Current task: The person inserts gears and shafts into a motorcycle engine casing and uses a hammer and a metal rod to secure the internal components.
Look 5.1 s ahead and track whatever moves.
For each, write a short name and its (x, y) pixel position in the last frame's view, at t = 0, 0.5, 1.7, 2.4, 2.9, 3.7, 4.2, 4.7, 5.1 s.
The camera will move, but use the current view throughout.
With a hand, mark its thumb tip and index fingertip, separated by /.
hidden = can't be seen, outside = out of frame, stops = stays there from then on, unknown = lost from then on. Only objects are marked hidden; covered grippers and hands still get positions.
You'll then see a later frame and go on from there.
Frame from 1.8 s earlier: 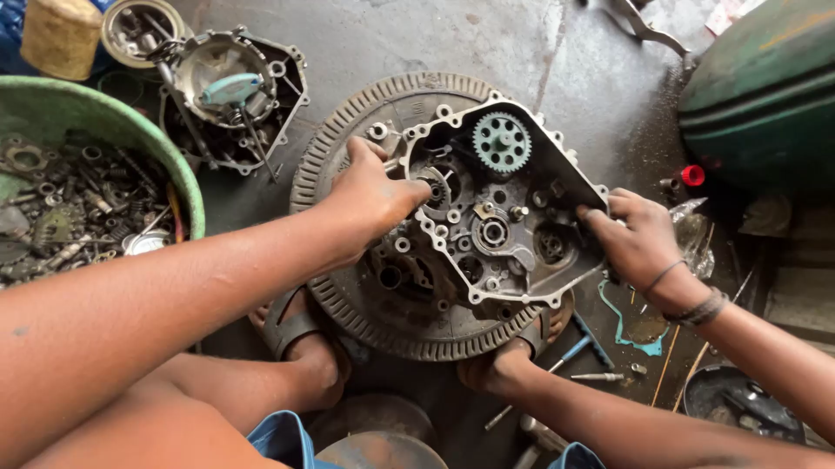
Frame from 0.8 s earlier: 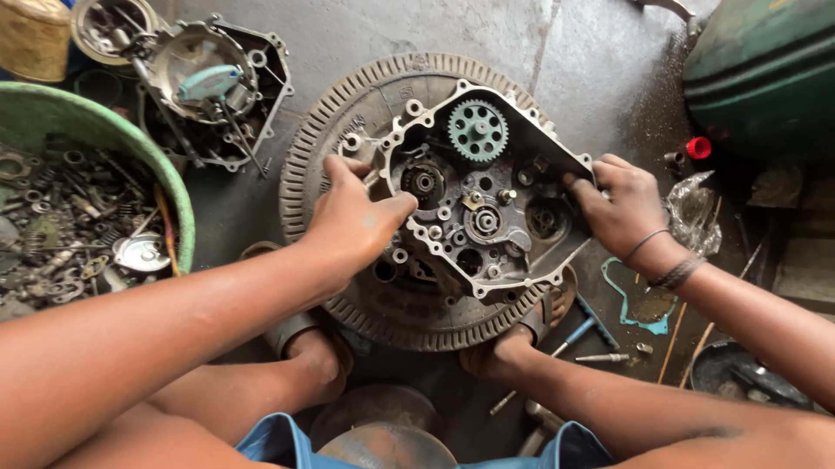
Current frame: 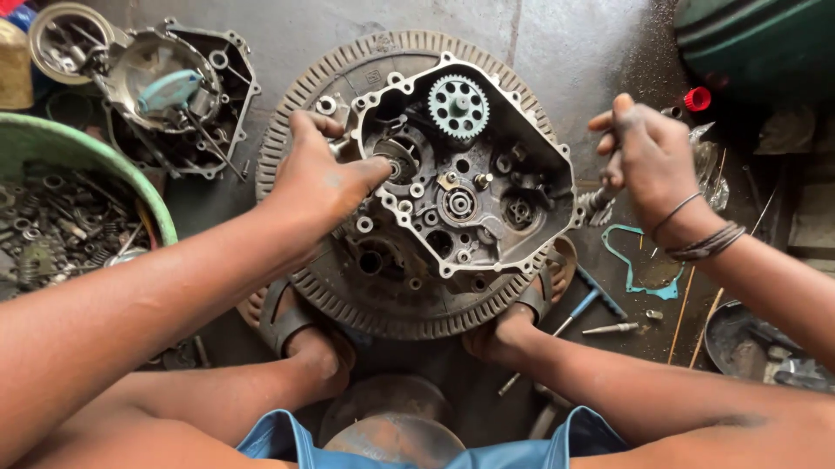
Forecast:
steel shaft with gear: (600, 199) hidden hidden (580, 213) (710, 146) (576, 183) (566, 197) (560, 152) (497, 121)
left hand: (384, 165)/(332, 132) (383, 173)/(330, 135) (383, 178)/(331, 136) (386, 178)/(336, 142) (381, 171)/(334, 126) (386, 175)/(333, 129) (386, 172)/(335, 127) (386, 161)/(344, 118) (385, 168)/(342, 117)
right hand: (626, 100)/(594, 132) (534, 190)/(563, 198) (554, 179)/(582, 191) (620, 121)/(585, 151) (811, 36)/(735, 92) (699, 42)/(639, 134) (595, 149)/(587, 166) (630, 121)/(614, 96) (722, 96)/(685, 89)

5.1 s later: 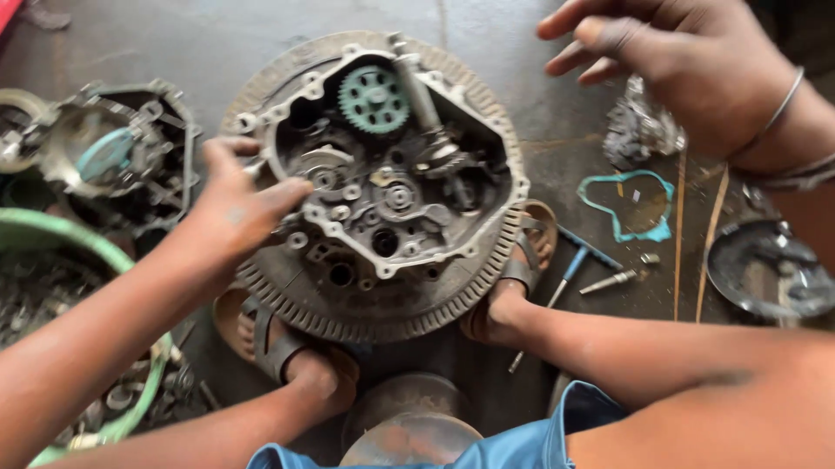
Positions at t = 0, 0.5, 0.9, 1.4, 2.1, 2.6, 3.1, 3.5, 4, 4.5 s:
open engine casing with teal gear: (389, 164) (347, 146) (362, 135) (386, 145) (347, 163) (347, 168) (347, 160) stops
metal hammer: (558, 388) (558, 388) (563, 334) outside (388, 361) (407, 371) (428, 367) (416, 332) (424, 329) (433, 331)
left hand: (305, 188)/(254, 150) (282, 186)/(227, 159) (284, 154)/(203, 104) (312, 128)/(224, 80) (262, 157)/(203, 124) (269, 169)/(223, 134) (262, 160)/(173, 148) (275, 171)/(180, 151) (264, 177)/(187, 145) (270, 174)/(202, 140)
right hand: (588, 28)/(555, 30) (563, 377)/(567, 373) (550, 358)/(550, 360) (654, 417)/(627, 398) (382, 278)/(397, 292) (424, 285)/(422, 305) (430, 292)/(431, 305) (406, 284)/(411, 298) (418, 274)/(417, 282) (420, 276)/(417, 287)

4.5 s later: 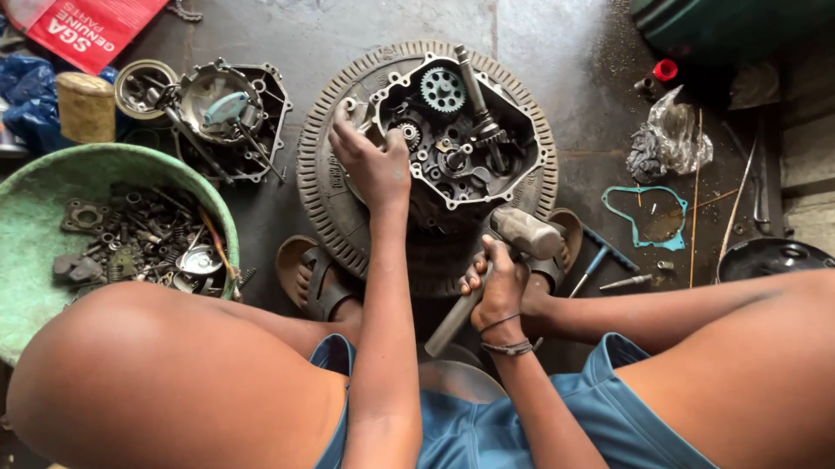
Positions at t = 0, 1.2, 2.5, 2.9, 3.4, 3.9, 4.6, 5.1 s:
open engine casing with teal gear: (450, 135) (452, 139) (449, 141) (439, 143) (438, 139) (437, 136) (436, 138) (431, 141)
metal hammer: (509, 258) (511, 248) (525, 252) (495, 263) (492, 259) (581, 237) (485, 251) (495, 257)
left hand: (387, 137)/(345, 105) (390, 145)/(354, 122) (387, 148)/(358, 122) (380, 150)/(353, 130) (383, 140)/(325, 132) (369, 138)/(323, 142) (372, 142)/(325, 138) (362, 149)/(324, 147)
right hand: (488, 237)/(483, 247) (488, 232)/(487, 243) (505, 240)/(499, 241) (467, 250)/(468, 259) (466, 238)/(464, 252) (557, 227)/(540, 239) (458, 239)/(456, 247) (471, 248)/(464, 250)

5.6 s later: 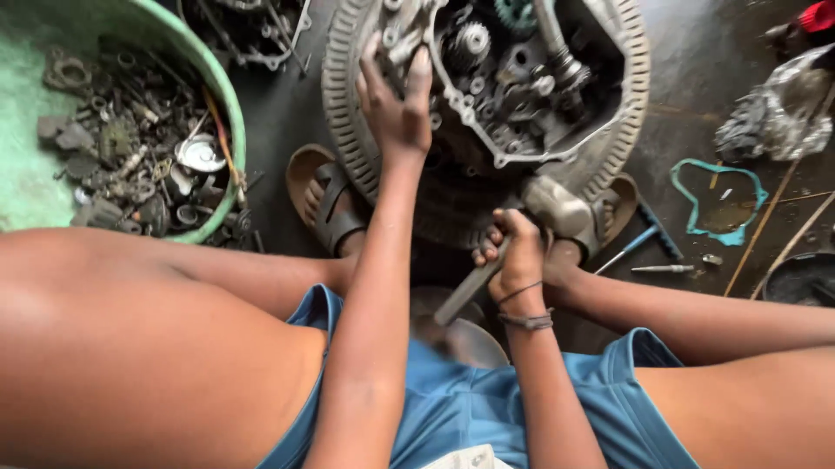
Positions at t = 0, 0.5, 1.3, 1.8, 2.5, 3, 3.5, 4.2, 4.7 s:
open engine casing with teal gear: (515, 72) (512, 43) (497, 21) (473, 33) (473, 23) (476, 35) (462, 16) (452, 25) (458, 26)
metal hammer: (538, 228) (527, 198) (473, 170) (493, 13) (431, 13) outside outside outside hidden
left hand: (423, 62)/(376, 29) (384, 79)/(387, 74) (436, 33)/(354, 8) (459, 53)/(381, 71) (453, 48)/(374, 72) (454, 45)/(375, 55) (453, 51)/(378, 45) (445, 47)/(381, 39) (439, 57)/(379, 55)
right hand: (516, 215)/(506, 223) (505, 179)/(497, 185) (443, 174)/(442, 178) (511, 17)/(489, 69) (435, 24)/(421, 64) (489, 44)/(484, 51) (461, 8)/(464, 19) (461, 10)/(456, 21) (499, 100)/(502, 112)

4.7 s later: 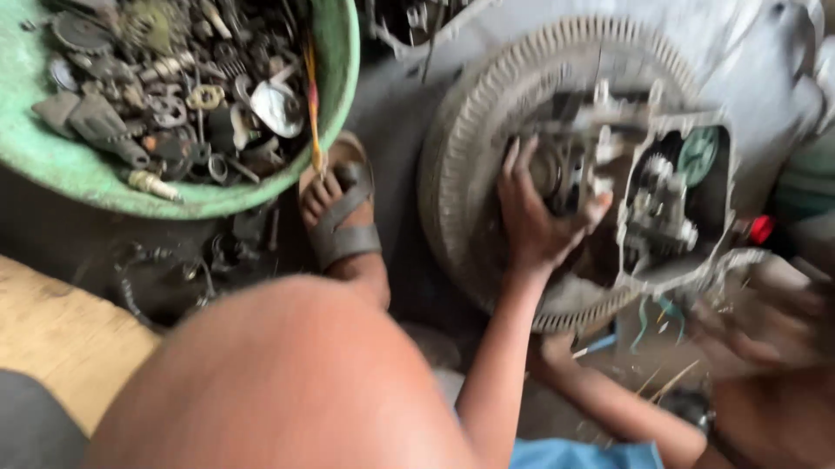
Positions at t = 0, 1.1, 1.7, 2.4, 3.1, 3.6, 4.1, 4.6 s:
open engine casing with teal gear: (633, 193) (644, 208) (641, 224) (644, 212) (650, 219) (669, 219) (652, 209) (675, 204)
metal hammer: hidden (740, 259) (592, 101) (651, 11) (627, 89) outside (734, 310) (644, 298)
left hand: (602, 206)/(527, 153) (557, 176)/(530, 138) (596, 216)/(542, 170) (568, 199)/(527, 167) (550, 187)/(533, 159) (566, 170)/(573, 144) (578, 157)/(589, 124) (584, 158)/(576, 124)
right hand: (745, 356)/(710, 340) (736, 250)/(702, 263) (571, 101)/(613, 87) outside/(623, 15) (624, 80)/(657, 76) (710, 333)/(694, 336) (676, 312)/(679, 298) (607, 287)/(605, 288)

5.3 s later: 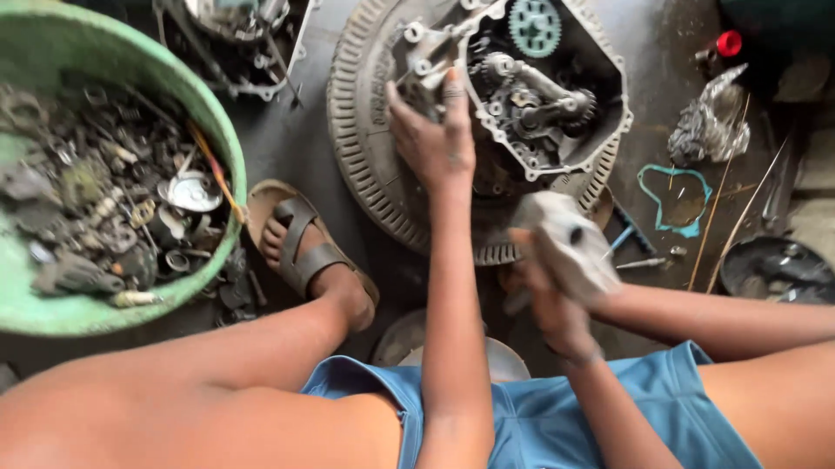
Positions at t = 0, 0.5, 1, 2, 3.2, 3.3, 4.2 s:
open engine casing with teal gear: (522, 91) (529, 102) (528, 93) (525, 104) (528, 105) (525, 111) (518, 103)
metal hammer: (564, 254) (503, 237) (543, 224) (568, 219) (598, 187) (597, 181) (640, 183)
left hand: (455, 76)/(384, 82) (450, 86)/(396, 81) (441, 75)/(371, 67) (430, 89)/(391, 66) (432, 92)/(392, 69) (429, 93)/(389, 70) (437, 90)/(400, 67)
right hand: (525, 252)/(513, 246) (494, 243)/(505, 236) (526, 217)/(526, 212) (552, 211)/(554, 213) (598, 186)/(605, 171) (607, 190)/(616, 168) (556, 133)/(548, 95)

